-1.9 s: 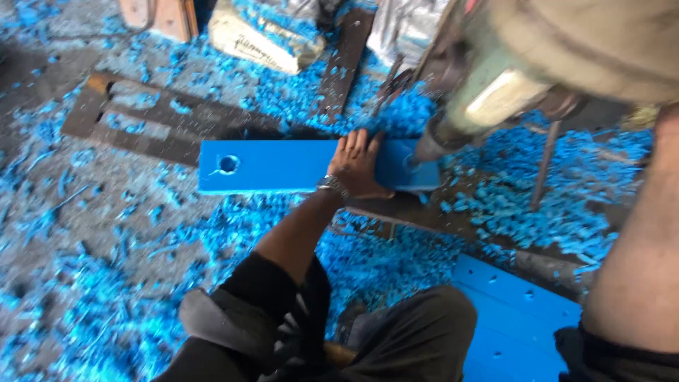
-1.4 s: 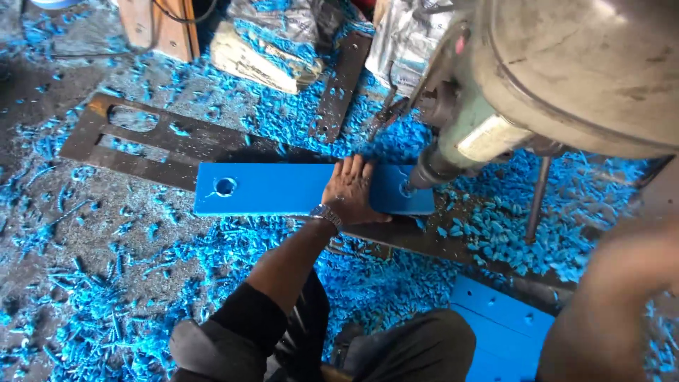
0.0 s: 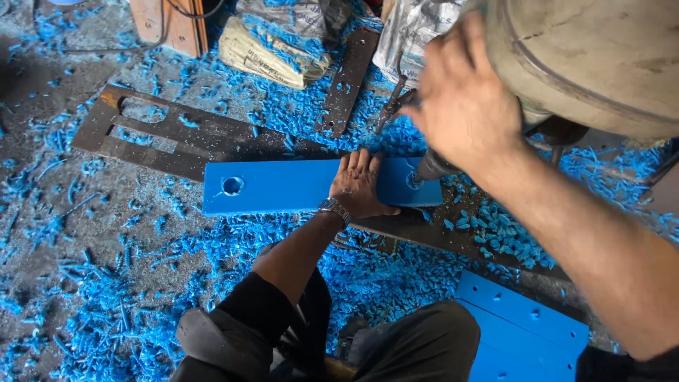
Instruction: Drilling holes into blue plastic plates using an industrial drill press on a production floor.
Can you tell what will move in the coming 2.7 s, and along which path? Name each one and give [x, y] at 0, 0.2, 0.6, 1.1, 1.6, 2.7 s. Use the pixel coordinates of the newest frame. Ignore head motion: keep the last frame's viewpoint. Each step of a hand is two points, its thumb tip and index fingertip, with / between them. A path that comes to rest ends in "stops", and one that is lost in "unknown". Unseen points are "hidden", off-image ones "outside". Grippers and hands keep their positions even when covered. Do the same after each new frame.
long blue plastic plate: [321, 185] [318, 192] [325, 215] [323, 221] [328, 219] [326, 216]
drill press spoked feed handle: [562, 136] [562, 136] [548, 117] [555, 116] stops
drill chuck: [431, 168] [431, 168] [431, 168] [435, 144] [430, 144] [432, 140]
right hand: [408, 117]/[445, 75] [453, 232]/[470, 217] [520, 193]/[533, 180] [406, 139]/[432, 136] [410, 174]/[413, 151] [418, 155]/[425, 138]

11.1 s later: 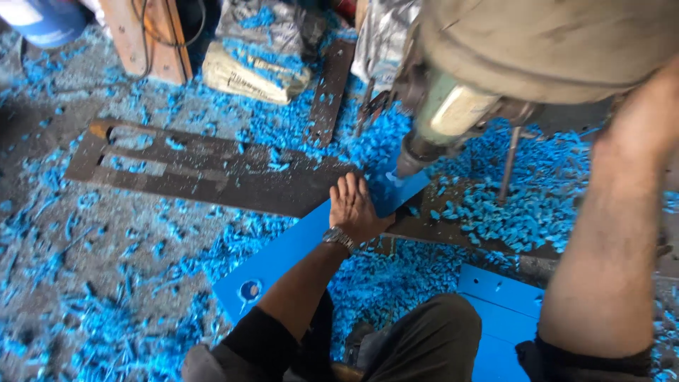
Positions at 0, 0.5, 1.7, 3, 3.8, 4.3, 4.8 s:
long blue plastic plate: [320, 236] [312, 246] [314, 244] [315, 240] stops
drill press spoked feed handle: hidden [514, 133] [516, 131] [510, 122] [521, 111] stops

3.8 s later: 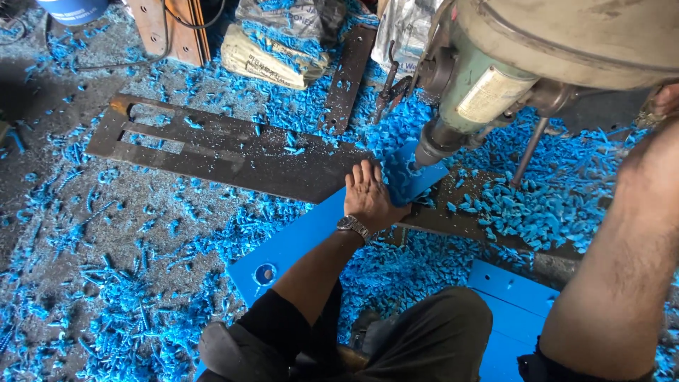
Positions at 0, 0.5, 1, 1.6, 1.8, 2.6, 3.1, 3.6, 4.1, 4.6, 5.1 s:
long blue plastic plate: [334, 221] [332, 220] [333, 221] [332, 219] [333, 219] [328, 214] [331, 217] [333, 217] [333, 219] [330, 217] [319, 180]
left hand: [410, 209]/[373, 162] [408, 208]/[373, 160] [408, 209]/[374, 162] [408, 207]/[372, 161] [408, 208]/[372, 161] [406, 208]/[371, 158] [408, 208]/[372, 160] [408, 209]/[372, 159] [407, 211]/[372, 161] [407, 209]/[372, 161] [392, 202]/[366, 149]
right hand: outside/[666, 114] outside/[660, 113] outside/[659, 115] outside/[656, 115] outside/[654, 119] outside/[647, 132] [676, 139]/[643, 136] [671, 143]/[641, 146] [666, 146]/[635, 157] [667, 158]/[629, 161] [663, 171]/[626, 180]

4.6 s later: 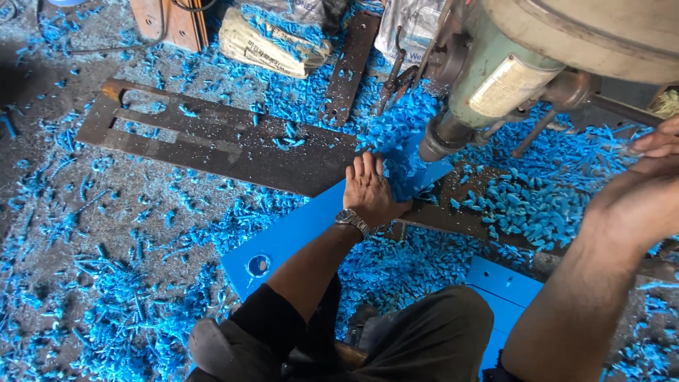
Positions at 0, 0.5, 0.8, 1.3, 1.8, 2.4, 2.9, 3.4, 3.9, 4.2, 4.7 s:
long blue plastic plate: [333, 214] [322, 176] [324, 181] stops
drill press spoked feed handle: [570, 91] [566, 90] [573, 117] [559, 96] [559, 96] [572, 105] [560, 96] [562, 98] [566, 98] [557, 99] [569, 95]
left hand: [412, 206]/[376, 156] [397, 199]/[371, 144] [394, 201]/[374, 144] [395, 203]/[377, 147] [398, 202]/[376, 151] [397, 201]/[376, 143] [396, 199]/[373, 141] [408, 191]/[379, 128] [459, 161]/[448, 125] [450, 146]/[423, 126] [381, 202]/[365, 139]
right hand: outside/[649, 158] outside/[646, 178] outside/[658, 182] [416, 75]/[459, 18] [415, 90]/[459, 51] outside/[661, 122] outside/[672, 126] outside/[648, 139] outside/[655, 144] outside/[649, 145] outside/[659, 109]

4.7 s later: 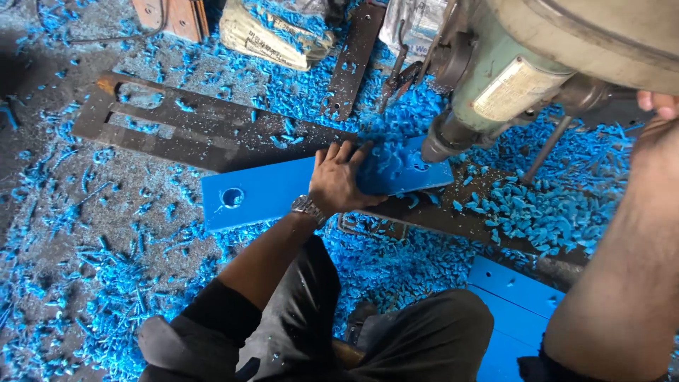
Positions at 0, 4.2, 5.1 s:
long blue plastic plate: [324, 181] [321, 198] [320, 198]

